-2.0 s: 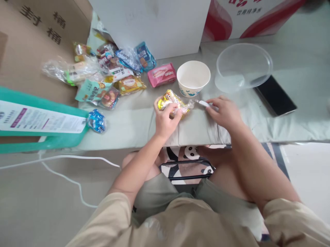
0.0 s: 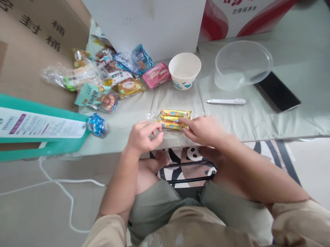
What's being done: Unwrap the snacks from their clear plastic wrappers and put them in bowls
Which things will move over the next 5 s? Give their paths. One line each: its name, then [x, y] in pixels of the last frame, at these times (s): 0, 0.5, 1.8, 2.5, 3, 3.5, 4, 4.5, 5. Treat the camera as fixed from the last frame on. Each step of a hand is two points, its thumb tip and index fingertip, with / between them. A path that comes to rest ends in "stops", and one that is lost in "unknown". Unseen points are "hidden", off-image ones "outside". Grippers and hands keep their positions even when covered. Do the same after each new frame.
bunch of yellow snack sticks: [175, 119] [171, 114] [168, 118] [175, 112] [215, 82] [228, 56] [208, 59] stops
clear plastic wrapper: [169, 121] [172, 123] [170, 120] [174, 119] [174, 124] [175, 122] [177, 120] [177, 119] [175, 117]
left hand: [160, 131]/[161, 132] [153, 124]/[148, 114] [149, 101]/[147, 105] [149, 98]/[148, 103] [147, 97]/[146, 103] [151, 102]/[150, 103] [152, 103]/[150, 104] [154, 98]/[150, 102] [146, 112]/[142, 105]
right hand: [183, 128]/[182, 121] [181, 120]/[177, 115] [175, 124]/[169, 111] [179, 121]/[174, 107] [203, 94]/[202, 82] [221, 60]/[228, 53] unknown

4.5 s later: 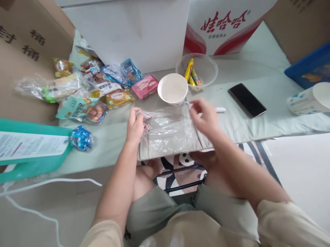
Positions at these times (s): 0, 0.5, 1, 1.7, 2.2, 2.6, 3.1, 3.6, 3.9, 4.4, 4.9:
clear plastic wrapper: [168, 128] [165, 127] [166, 131] [167, 127] [178, 126] [182, 119] [174, 122] [178, 127] [175, 133] [169, 129] [168, 132]
left hand: [145, 110]/[141, 113] [137, 124]/[133, 117] [149, 140]/[145, 146] [149, 133]/[143, 146] [159, 145]/[151, 143] [146, 125]/[145, 128] [148, 117]/[146, 121] [159, 124]/[155, 110] [163, 130]/[159, 115] [132, 109]/[142, 110] [161, 129]/[165, 125]
right hand: [192, 108]/[188, 102] [167, 153]/[160, 135] [177, 128]/[172, 126] [178, 154]/[171, 141] [206, 124]/[206, 126] [218, 110]/[219, 113] [204, 113]/[204, 115] [203, 124]/[203, 106] [187, 128]/[184, 111] [173, 130]/[176, 129] [172, 130]/[172, 126]

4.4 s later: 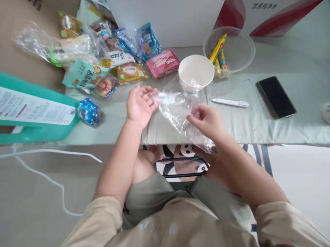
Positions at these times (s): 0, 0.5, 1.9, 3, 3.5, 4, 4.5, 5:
clear plastic wrapper: [183, 115] [180, 119] [187, 110] [193, 115] [214, 76] hidden hidden hidden
pink wafer packet: [163, 63] [163, 63] [163, 63] [163, 63] [163, 63] [163, 63] [157, 68] [198, 104]
clear plastic wrapper: [163, 63] [163, 63] [163, 63] [163, 63] [163, 63] [163, 63] [157, 68] [197, 106]
left hand: [148, 85]/[157, 89] [173, 114]/[178, 111] [180, 110]/[180, 107] [197, 117]/[194, 117] [173, 102]/[174, 103] [157, 92]/[162, 101] [153, 93]/[158, 100] [163, 107]/[177, 119]
right hand: [187, 118]/[191, 117] [186, 117]/[186, 113] [194, 110]/[196, 111] [196, 113]/[197, 115] [204, 85]/[214, 83] unknown

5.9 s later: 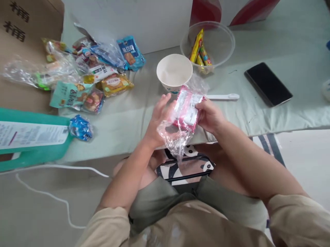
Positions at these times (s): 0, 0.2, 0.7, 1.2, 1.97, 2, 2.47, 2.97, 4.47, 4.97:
white utility knife: [222, 97] [222, 97] [222, 97] [222, 97] [174, 113] [173, 114] [175, 113] [201, 98] [226, 92] [226, 92]
pink wafer packet: [187, 108] [181, 115] [168, 116] [174, 121] [159, 106] [160, 106] [159, 105] [161, 107] [168, 114] [166, 114]
clear plastic wrapper: [183, 120] [180, 121] [169, 116] [174, 120] [160, 106] [161, 106] [160, 105] [161, 107] [171, 128] [172, 126]
left hand: [184, 136]/[176, 102] [184, 135]/[180, 110] [179, 126]/[167, 103] [176, 125]/[174, 113] [161, 103]/[156, 108] [161, 103]/[157, 108] [158, 102]/[153, 106] [154, 105]/[147, 102] [158, 129]/[157, 131] [153, 112]/[151, 116]
right hand: [193, 107]/[188, 99] [184, 115]/[180, 102] [176, 125]/[169, 110] [175, 115]/[179, 108] [174, 115]/[176, 121] [172, 115]/[175, 122] [175, 118]/[177, 126] [202, 101]/[203, 102] [190, 117]/[190, 121] [174, 124]/[165, 104]

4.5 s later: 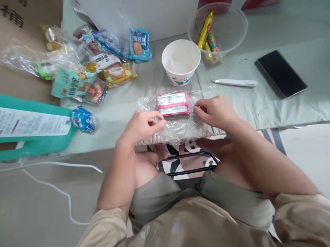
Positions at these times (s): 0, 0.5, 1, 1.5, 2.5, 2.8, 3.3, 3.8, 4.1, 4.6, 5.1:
pink wafer packet: [173, 104] [170, 105] [189, 96] outside [218, 20] [227, 19] stops
clear plastic wrapper: [175, 119] [176, 117] [173, 115] [179, 116] [177, 118] [174, 117] [175, 105] [165, 101] [175, 102] [179, 92] [175, 91]
left hand: [162, 120]/[161, 122] [157, 102]/[154, 106] [146, 95]/[145, 98] [148, 94]/[146, 98] [150, 94]/[146, 99] [147, 98]/[146, 96] [137, 93]/[129, 92] [134, 89]/[129, 90] [149, 97]/[150, 99] [142, 94]/[145, 97] [141, 91]/[142, 99]
right hand: [195, 108]/[195, 113] [178, 115]/[169, 94] [186, 119]/[184, 84] [217, 0]/[229, 4] [217, 34]/outside [205, 77]/[208, 58] [213, 86]/[224, 71] [190, 103]/[192, 90] [208, 81]/[208, 82] [209, 90]/[226, 68] [216, 87]/[221, 71]

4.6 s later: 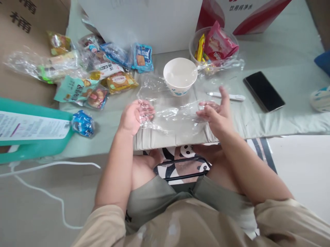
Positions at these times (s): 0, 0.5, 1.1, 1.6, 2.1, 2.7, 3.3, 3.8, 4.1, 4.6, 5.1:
clear plastic wrapper: [178, 103] [175, 103] [186, 109] [184, 122] [183, 113] [183, 118] [182, 144] [182, 126] [187, 125] [182, 125] [191, 122]
left hand: [144, 103]/[146, 106] [144, 101]/[144, 108] [150, 116]/[144, 117] [140, 129]/[137, 104] unknown
right hand: [205, 104]/[219, 86] [210, 102]/[215, 88] [251, 95]/[250, 91] [234, 101]/[235, 103] [227, 95]/[230, 95] [203, 110]/[202, 98] [174, 131]/[172, 115] [185, 103]/[186, 110] [189, 104]/[189, 111] [189, 106]/[193, 111] [200, 100]/[197, 110]

